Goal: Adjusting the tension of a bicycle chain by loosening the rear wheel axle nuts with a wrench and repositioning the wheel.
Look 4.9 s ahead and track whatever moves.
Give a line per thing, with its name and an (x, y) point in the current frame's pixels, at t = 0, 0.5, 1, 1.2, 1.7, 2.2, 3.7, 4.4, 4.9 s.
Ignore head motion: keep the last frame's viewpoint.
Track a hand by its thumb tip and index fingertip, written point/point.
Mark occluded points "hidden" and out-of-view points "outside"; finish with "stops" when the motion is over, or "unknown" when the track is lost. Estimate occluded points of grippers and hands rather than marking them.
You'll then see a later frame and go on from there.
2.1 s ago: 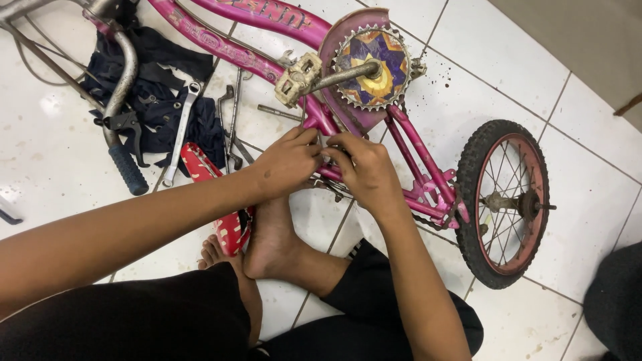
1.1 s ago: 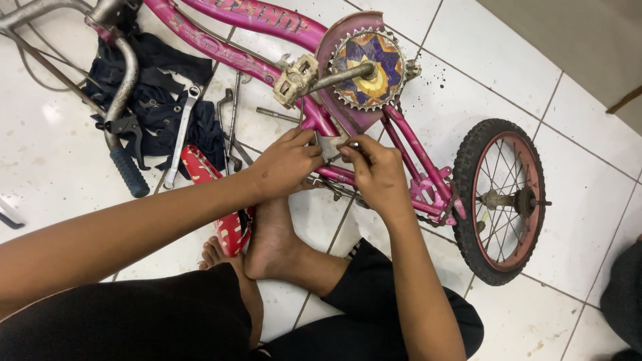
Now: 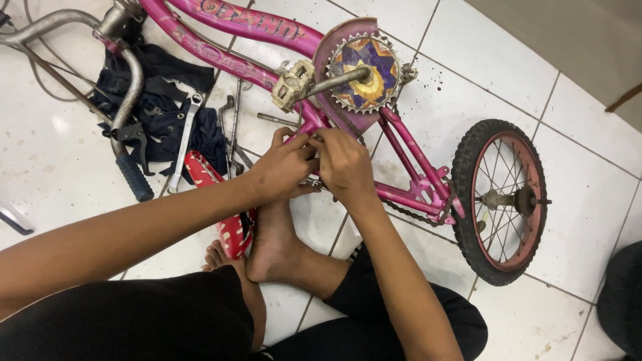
small silver wrench: (343, 155) (347, 147) (340, 154) (339, 158) (335, 157) (336, 159) (333, 144) (340, 154) (337, 159)
left hand: (314, 189)/(308, 166) (313, 187)/(311, 162) (314, 183)/(312, 159) (315, 182)/(314, 158) (316, 180)/(317, 155) (316, 182)/(315, 160) (317, 181)/(313, 161) (317, 182)/(319, 150) (317, 181)/(320, 155)
right hand: (312, 139)/(315, 133) (346, 147)/(355, 149) (343, 153)/(352, 153) (344, 152)/(353, 154) (340, 157)/(346, 153) (339, 158)/(342, 156) (330, 125)/(335, 121) (347, 150)/(351, 147) (343, 156)/(345, 152)

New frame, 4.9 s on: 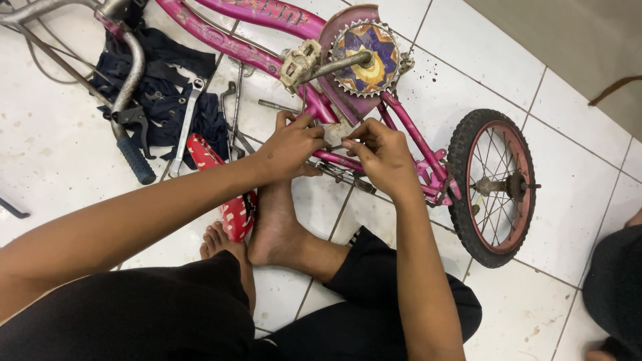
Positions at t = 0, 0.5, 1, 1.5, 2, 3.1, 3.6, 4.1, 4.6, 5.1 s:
right hand: (348, 144)/(350, 139) (343, 156)/(343, 149) (362, 159)/(360, 153) (336, 146)/(332, 141) (318, 139)/(313, 138) (373, 151)/(363, 150) (357, 158)/(350, 157) (375, 162)/(368, 158) (373, 146)/(366, 146) (365, 158)/(359, 158)

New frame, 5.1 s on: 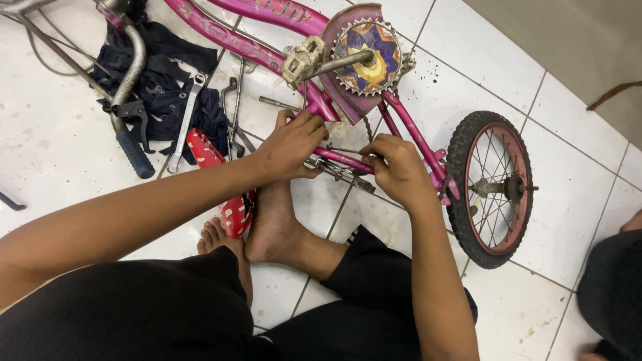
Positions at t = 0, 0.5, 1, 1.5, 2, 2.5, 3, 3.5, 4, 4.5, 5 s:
small silver wrench: (350, 150) (348, 153) (352, 153) (360, 142) (352, 152) (350, 151) (354, 151) (358, 135) (353, 150) (349, 151) (347, 155)
right hand: (368, 159)/(362, 158) (362, 162)/(357, 159) (376, 162)/(370, 158) (376, 154)/(375, 148) (368, 160)/(365, 156) (359, 158)/(356, 153) (375, 162)/(370, 155) (378, 142)/(376, 141) (374, 159)/(367, 156) (364, 164)/(359, 157) (359, 163)/(355, 160)

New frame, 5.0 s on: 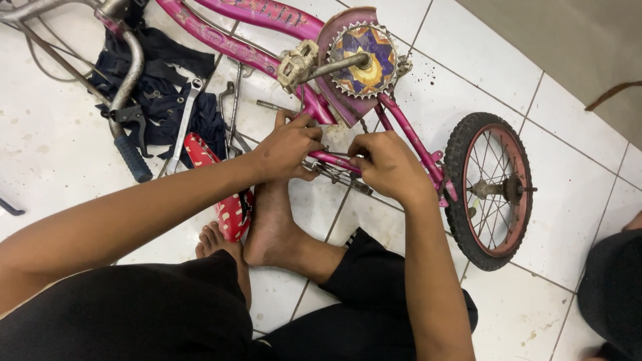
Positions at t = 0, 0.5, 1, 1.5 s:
small silver wrench: (345, 154) (356, 144) (381, 139) (379, 148)
left hand: (316, 172)/(320, 148) (316, 170)/(316, 145) (343, 140)/(328, 141) (322, 142)/(327, 150)
right hand: (357, 162)/(353, 160) (382, 151)/(373, 149) (405, 157)/(401, 159) (403, 170)/(399, 162)

